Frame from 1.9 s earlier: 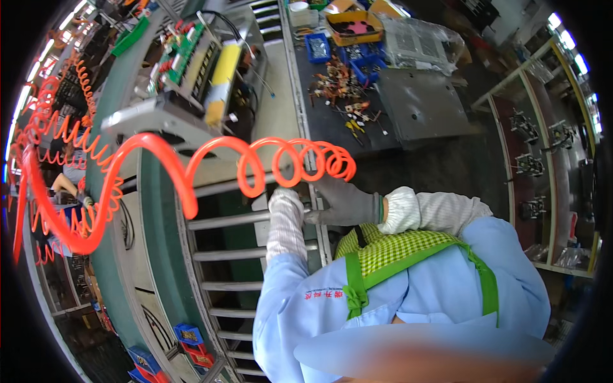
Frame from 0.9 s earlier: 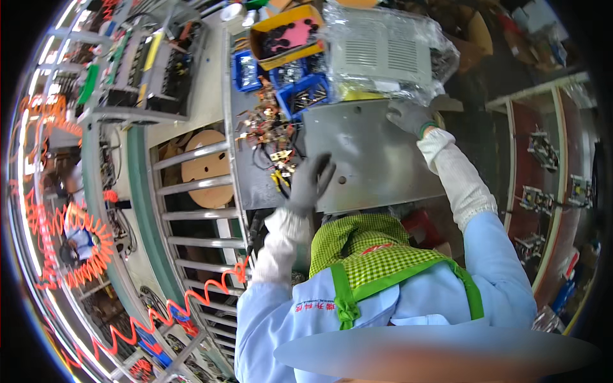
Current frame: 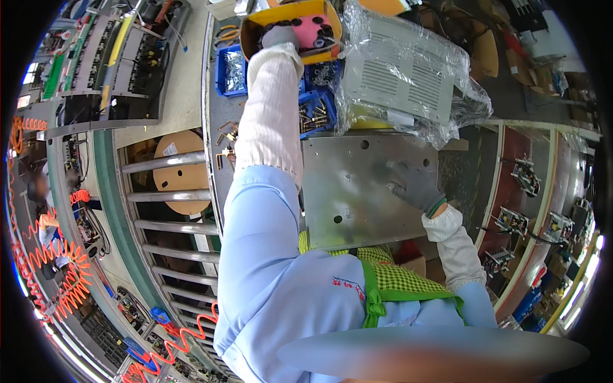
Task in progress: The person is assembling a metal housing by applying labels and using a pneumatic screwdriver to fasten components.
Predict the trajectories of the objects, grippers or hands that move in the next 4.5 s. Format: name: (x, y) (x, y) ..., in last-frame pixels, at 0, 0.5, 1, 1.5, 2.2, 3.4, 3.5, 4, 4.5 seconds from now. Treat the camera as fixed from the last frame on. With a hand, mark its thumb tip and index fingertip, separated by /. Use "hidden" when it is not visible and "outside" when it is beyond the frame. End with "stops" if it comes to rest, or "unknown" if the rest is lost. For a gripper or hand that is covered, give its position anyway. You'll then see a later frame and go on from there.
black rubber grommet: hidden (326, 58) (424, 209) (426, 163) (425, 159) (428, 155) (426, 156) (425, 160) (427, 164)
left hand: (290, 38)/(287, 35) (330, 55)/(331, 53) (414, 209)/(411, 210) (416, 169)/(414, 165) (413, 167)/(419, 158) (419, 166)/(427, 152) (415, 167)/(423, 155) (417, 166)/(420, 153) (408, 163)/(407, 153)
right hand: (391, 186)/(393, 164) (400, 186)/(404, 164) (420, 215)/(419, 205) (426, 167)/(428, 162) (424, 159)/(423, 149) (425, 157)/(423, 140) (427, 159)/(425, 141) (430, 158)/(433, 148) (427, 156)/(424, 140)

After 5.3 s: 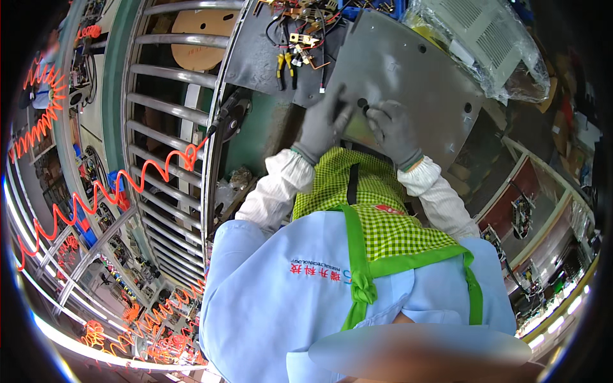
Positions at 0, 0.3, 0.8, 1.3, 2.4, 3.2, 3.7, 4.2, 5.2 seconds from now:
gray sheet-metal panel: (404, 88) (406, 89) (407, 89) (408, 89) (411, 87) (399, 98) (403, 102) stops
plastic-wrapped vented cover: (479, 40) (479, 40) (479, 40) (479, 40) (479, 40) (483, 26) (482, 16) (486, 23) (475, 24)
left hand: (351, 112)/(343, 90) (348, 101)/(329, 66) (358, 105)/(331, 66) (362, 96)/(332, 60) (372, 101)/(338, 53) (374, 54)/(359, 16) (429, 10)/(450, 12) (448, 13)/(465, 0) (406, 24)/(410, 19)
right hand: (371, 123)/(370, 115) (362, 112)/(364, 105) (367, 110)/(370, 94) (371, 106)/(375, 86) (374, 102)/(374, 78) (479, 82)/(494, 64) (480, 65)/(484, 54) (480, 57)/(487, 44) (460, 62)/(468, 65)

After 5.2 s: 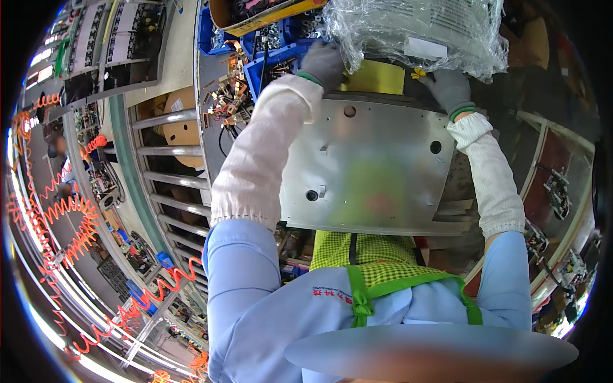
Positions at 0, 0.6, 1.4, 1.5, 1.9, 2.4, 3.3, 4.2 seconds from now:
gray sheet-metal panel: (364, 167) (364, 167) (364, 167) (364, 167) (364, 167) (357, 165) (361, 161) (361, 187)
large yellow sheet: (374, 78) (371, 75) (296, 137) (327, 171) (404, 195) (388, 215) (387, 228) (387, 228)
left hand: (341, 72)/(345, 61) (348, 64)/(353, 53) (263, 135)/(260, 132) (300, 166)/(296, 162) (303, 157)/(291, 142) (280, 177)/(265, 166) (285, 159)/(285, 153) (297, 200)/(292, 183)
right hand: (422, 81)/(433, 77) (431, 75)/(436, 75) (400, 82)/(400, 69) (412, 110)/(408, 90) (440, 197)/(441, 187) (424, 208)/(426, 199) (442, 160)/(439, 150) (412, 106)/(406, 92)

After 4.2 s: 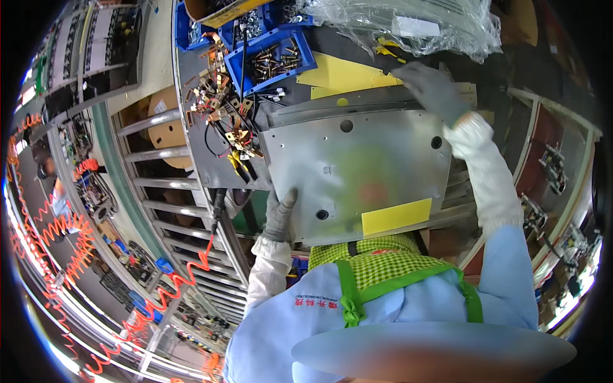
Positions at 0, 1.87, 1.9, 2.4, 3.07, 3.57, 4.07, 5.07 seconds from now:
gray sheet-metal panel: (358, 172) (343, 161) (343, 163) (349, 157) stops
small yellow sheet: hidden (348, 103) (343, 130) (321, 207) (319, 204) (312, 214) stops
silver pneumatic tool with orange hose: hidden hidden hidden hidden hidden hidden (62, 291) (75, 284)
left hand: (292, 191)/(285, 173) (275, 175)/(268, 161) (272, 179)/(264, 165) (290, 215)/(276, 202) (325, 223)/(316, 203) (150, 265)/(121, 264) (117, 301)/(118, 298) (77, 259)/(76, 256)
right hand: (406, 85)/(399, 71) (371, 109)/(370, 96) (365, 135)/(365, 122) (331, 206)/(332, 194) (333, 209)/(335, 192) (340, 156)/(346, 143) (165, 196)/(163, 185) (135, 221)/(119, 203)

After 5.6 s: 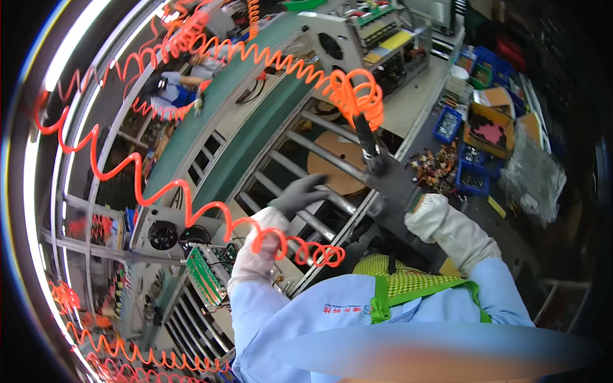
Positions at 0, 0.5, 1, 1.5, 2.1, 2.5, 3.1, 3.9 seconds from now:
silver pneumatic tool with orange hose: (370, 148) (482, 236) (467, 250) (464, 239) (468, 238) (468, 240) (546, 231) (546, 300)
handful of small metal fasteners: hidden hidden hidden hidden (442, 120) (460, 145) (490, 199) (508, 287)
left hand: (323, 193)/(322, 176) (386, 204)/(384, 195) (436, 132)/(441, 124) (439, 129)/(441, 125) (444, 120)/(443, 118) (442, 119)/(445, 120) (486, 191)/(491, 195) (506, 282)/(505, 289)
right hand: (365, 180)/(367, 162) (482, 241)/(488, 222) (474, 248)/(482, 230) (468, 235)/(476, 219) (471, 233)/(477, 217) (471, 234)/(479, 219) (528, 228)/(536, 215) (545, 295)/(549, 281)

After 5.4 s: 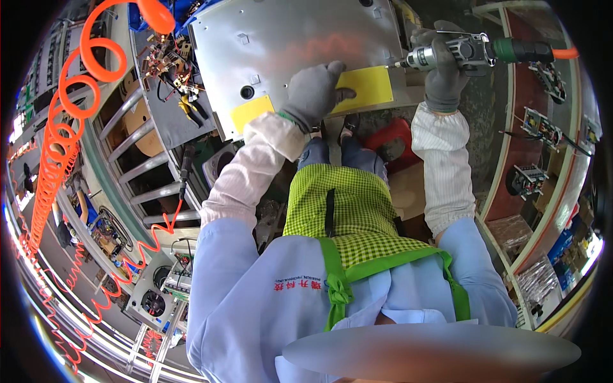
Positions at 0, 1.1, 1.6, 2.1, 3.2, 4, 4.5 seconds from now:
silver pneumatic tool with orange hose: (462, 53) (461, 71) (459, 71) (458, 72) (439, 43) (353, 40) (363, 69)
handful of small metal fasteners: hidden hidden hidden hidden (311, 80) (301, 92) (298, 90)
left hand: (355, 91)/(343, 73) (365, 94)/(354, 80) (367, 95)/(357, 78) (366, 95)/(356, 78) (292, 70)/(311, 57) (287, 88)/(300, 80) (281, 93)/(294, 90)
right hand: (436, 46)/(438, 28) (432, 56)/(441, 41) (433, 58)/(443, 39) (429, 58)/(440, 40) (392, 45)/(386, 12) (331, 36)/(306, 6) (353, 57)/(316, 36)

